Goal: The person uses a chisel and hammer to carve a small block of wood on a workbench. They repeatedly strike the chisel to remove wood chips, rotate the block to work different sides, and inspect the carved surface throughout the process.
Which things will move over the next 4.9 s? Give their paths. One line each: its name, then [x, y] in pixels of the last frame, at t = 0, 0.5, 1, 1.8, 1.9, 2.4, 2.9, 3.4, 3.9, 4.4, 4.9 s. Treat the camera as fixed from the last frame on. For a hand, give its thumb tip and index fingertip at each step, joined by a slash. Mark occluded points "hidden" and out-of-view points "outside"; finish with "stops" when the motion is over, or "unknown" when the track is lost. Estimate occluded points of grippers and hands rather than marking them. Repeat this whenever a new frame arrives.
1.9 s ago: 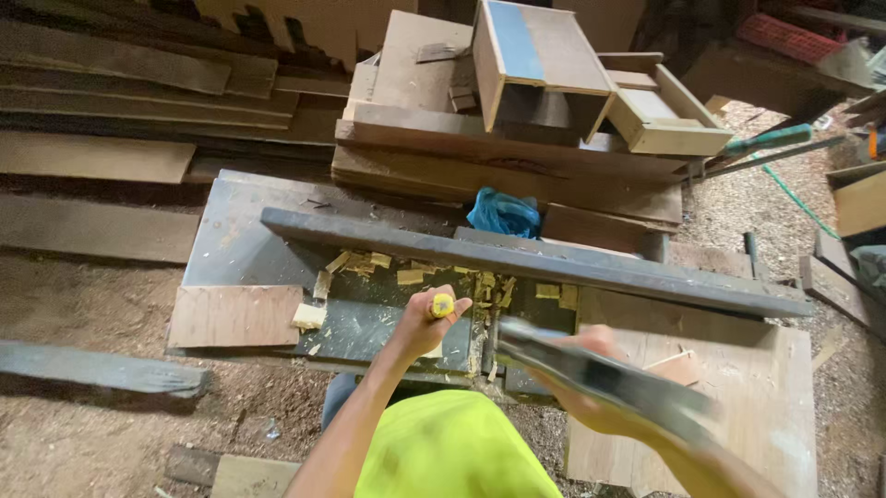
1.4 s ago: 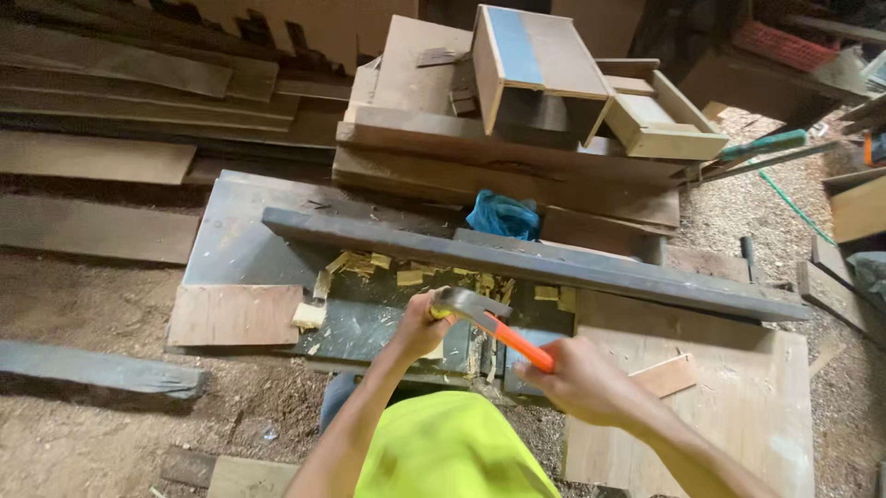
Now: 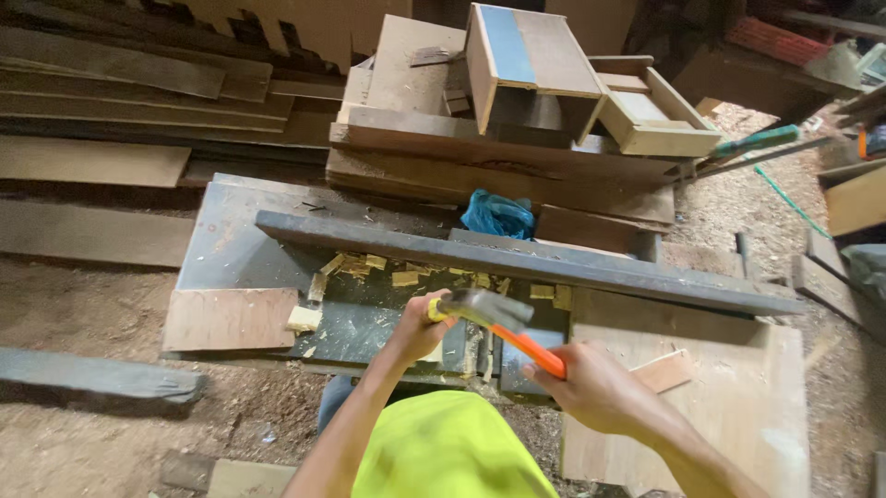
claw hammer with orange and black handle: [532, 350] [527, 349] [514, 353] [663, 352] [684, 353] [549, 304] [569, 296] [539, 305] [584, 288] [558, 291] [549, 287]
left hand: [460, 319]/[457, 320] [463, 316]/[461, 324] [468, 314]/[467, 318] [475, 310]/[453, 322] [474, 311]/[452, 323] [468, 315]/[469, 310] [466, 315]/[460, 315] [467, 313]/[466, 316] [470, 316]/[464, 320] [462, 317]/[460, 293] [475, 310]/[456, 322]
right hand: [530, 379]/[549, 391] [524, 377]/[530, 376] [518, 375]/[541, 385] [588, 336]/[607, 343] [606, 336]/[627, 336] [495, 315]/[501, 312] [497, 316]/[503, 315] [482, 322]/[483, 313] [508, 310]/[536, 304] [467, 325]/[472, 295] [510, 303]/[516, 279]

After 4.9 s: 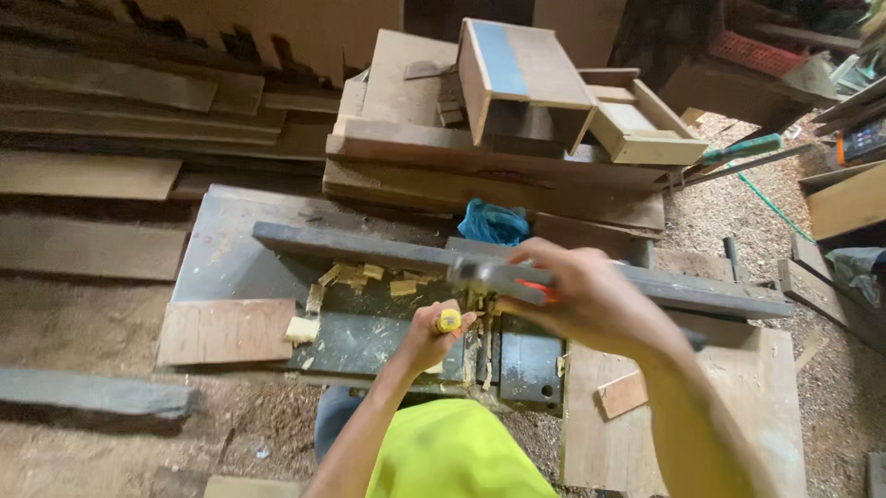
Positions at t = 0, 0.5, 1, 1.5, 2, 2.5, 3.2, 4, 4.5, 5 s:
claw hammer with orange and black handle: [547, 296] [557, 335] [501, 345] [610, 362] [509, 332] [586, 381] [523, 331] [594, 289] stops
yellow-handled chisel: [447, 321] [445, 326] [445, 316] [450, 322] [442, 320] [460, 331] [390, 312] [306, 316] [320, 324] [312, 393]
small pale wood block: [435, 367] [435, 367] [435, 367] [435, 367] [435, 367] [435, 367] [435, 367] [466, 297] [489, 322] [492, 320]
left hand: [473, 320]/[454, 332] [469, 322]/[451, 334] [455, 331]/[456, 331] [472, 320]/[454, 334] [465, 327]/[461, 329] [481, 331]/[464, 340] [414, 312]/[406, 321] [188, 311]/[231, 359] [189, 314]/[227, 367] [136, 384]/[198, 440]
right hand: [509, 313]/[514, 289] [575, 348]/[564, 353] [505, 366]/[514, 381] [613, 370]/[579, 380] [520, 343]/[521, 359] [556, 373]/[540, 379] [513, 338]/[533, 366] [487, 332]/[486, 268] [471, 346]/[438, 281] [501, 369]/[447, 270]

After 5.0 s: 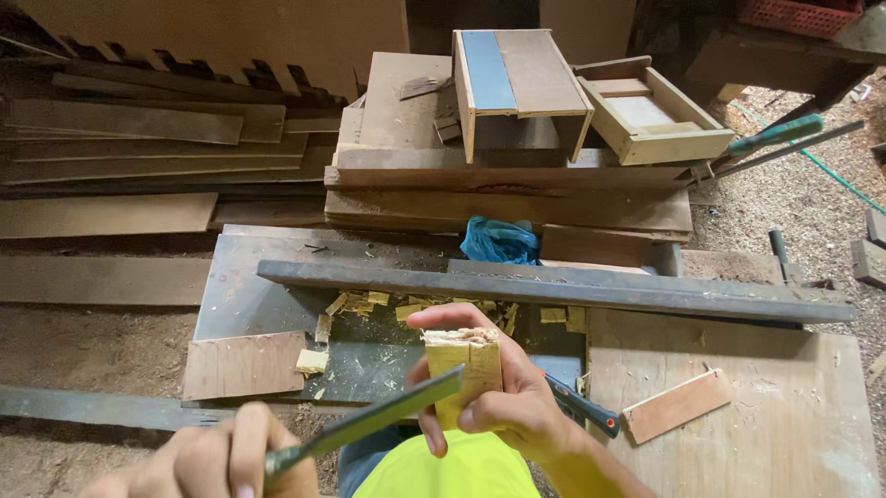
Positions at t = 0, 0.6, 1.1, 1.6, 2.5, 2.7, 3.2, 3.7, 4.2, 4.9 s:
yellow-handled chisel: [284, 459] [321, 471] [336, 403] [290, 383] [285, 358] [281, 361] [266, 369] [254, 399] [270, 424] [251, 402]
small pale wood block: [464, 376] [463, 356] [471, 307] [451, 310] [451, 296] [447, 296] [442, 314] [432, 315] [418, 357] [417, 362]
left hand: [95, 475]/outside [292, 429]/[285, 488] [254, 467]/[276, 466] [13, 458]/[157, 453] [63, 401]/[157, 396] [45, 387]/[147, 391] [55, 381]/[144, 386] [3, 449]/[91, 452] [53, 478]/outside [11, 418]/[61, 445]
right hand: [475, 431]/[418, 319] [458, 402]/[435, 301] [460, 346]/[451, 266] [442, 353]/[432, 271] [437, 325]/[434, 266] [442, 320]/[436, 265] [443, 350]/[408, 300] [439, 343]/[407, 289] [445, 385]/[397, 354] [425, 392]/[394, 372]

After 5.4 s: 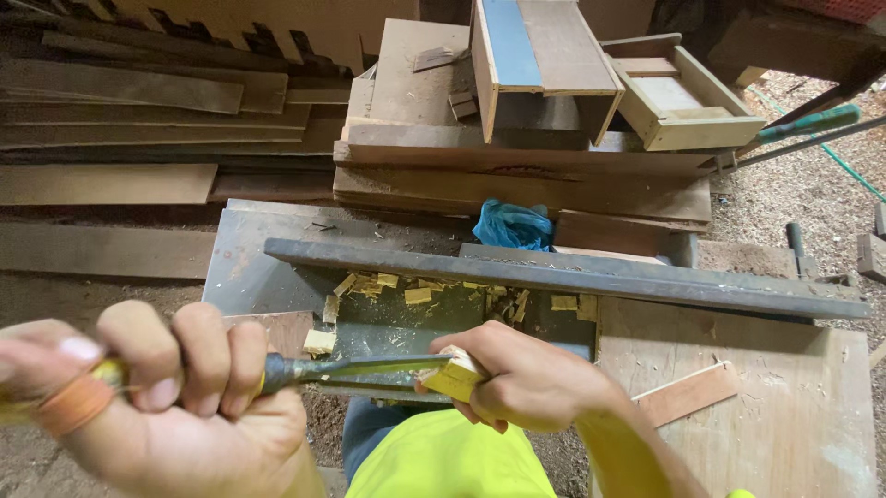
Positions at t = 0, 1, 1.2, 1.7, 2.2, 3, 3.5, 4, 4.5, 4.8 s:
claw hammer with orange and black handle: [555, 363] [555, 363] [555, 363] [523, 341] [547, 355] [549, 355] [550, 357] [551, 356] [550, 355] [560, 336]
yellow-handled chisel: [277, 372] [279, 354] [339, 336] [396, 313] [400, 317] [423, 325] [422, 315] [424, 315] [436, 326] [434, 323]
small pale wood block: [454, 376] [435, 314] [441, 349] [458, 331] stops
left hand: [29, 369]/[110, 377] [179, 341]/[218, 360] [344, 320]/[341, 342] [424, 301]/[421, 305] [428, 302]/[420, 304] [456, 316]/[445, 317] [450, 302]/[439, 302] [456, 305]/[445, 305] [469, 318]/[456, 315] [467, 318]/[449, 320]
right hand: [482, 407]/[438, 393] [436, 323]/[430, 315] [445, 354]/[442, 330] [505, 328]/[507, 311] [545, 369]/[552, 349] [545, 363]/[558, 354] [546, 363]/[558, 355] [548, 362]/[558, 358] [543, 360]/[554, 353] [549, 343]/[548, 357]

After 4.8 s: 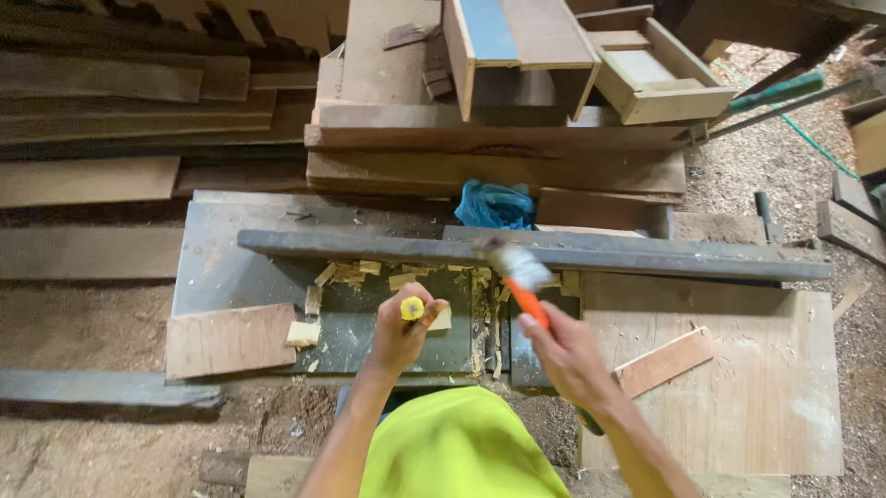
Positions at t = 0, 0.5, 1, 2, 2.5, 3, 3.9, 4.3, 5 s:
claw hammer with orange and black handle: [534, 311] [497, 338] [547, 341] [525, 370] [489, 351] [515, 332] [494, 344] [493, 344] [487, 375]
yellow-handled chisel: [411, 310] [416, 309] [407, 306] [412, 308] [423, 316] [433, 325] [429, 382] [435, 366] [433, 322]
left hand: [444, 302]/[426, 306] [440, 310]/[437, 298] [439, 297]/[426, 304] [442, 307]/[440, 302] [449, 316]/[443, 312] [458, 315]/[446, 328] [462, 390]/[445, 394] [460, 357]/[443, 364] [459, 308]/[445, 322]
right hand: [527, 321]/[526, 335] [501, 363]/[515, 354] [551, 365]/[552, 344] [502, 371]/[506, 359] [491, 373]/[503, 361] [508, 331]/[511, 353] [492, 347]/[494, 369] [487, 349]/[497, 363] [498, 401]/[511, 386]

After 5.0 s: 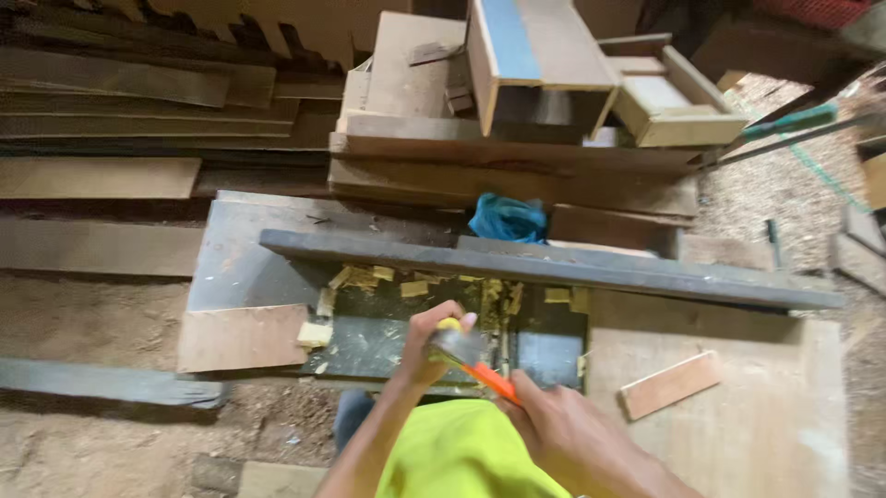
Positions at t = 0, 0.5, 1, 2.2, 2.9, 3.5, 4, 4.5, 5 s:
claw hammer with orange and black handle: [498, 385] [617, 377] [513, 364] [518, 326] [502, 345] stops
yellow-handled chisel: [447, 328] [442, 327] [429, 318] [442, 326] [409, 330] [404, 331] [413, 331] [402, 330] [419, 335]
left hand: [474, 316]/[459, 329] [465, 313]/[450, 326] [460, 312]/[447, 324] [468, 313]/[455, 327] [436, 312]/[426, 329] [433, 311]/[423, 328] [441, 314]/[431, 331] [430, 308]/[421, 325] [447, 317]/[436, 334]
right hand: [510, 410]/[523, 397] [592, 405]/[586, 392] [519, 391]/[533, 383] [511, 324]/[520, 350] [495, 342]/[505, 367] stops

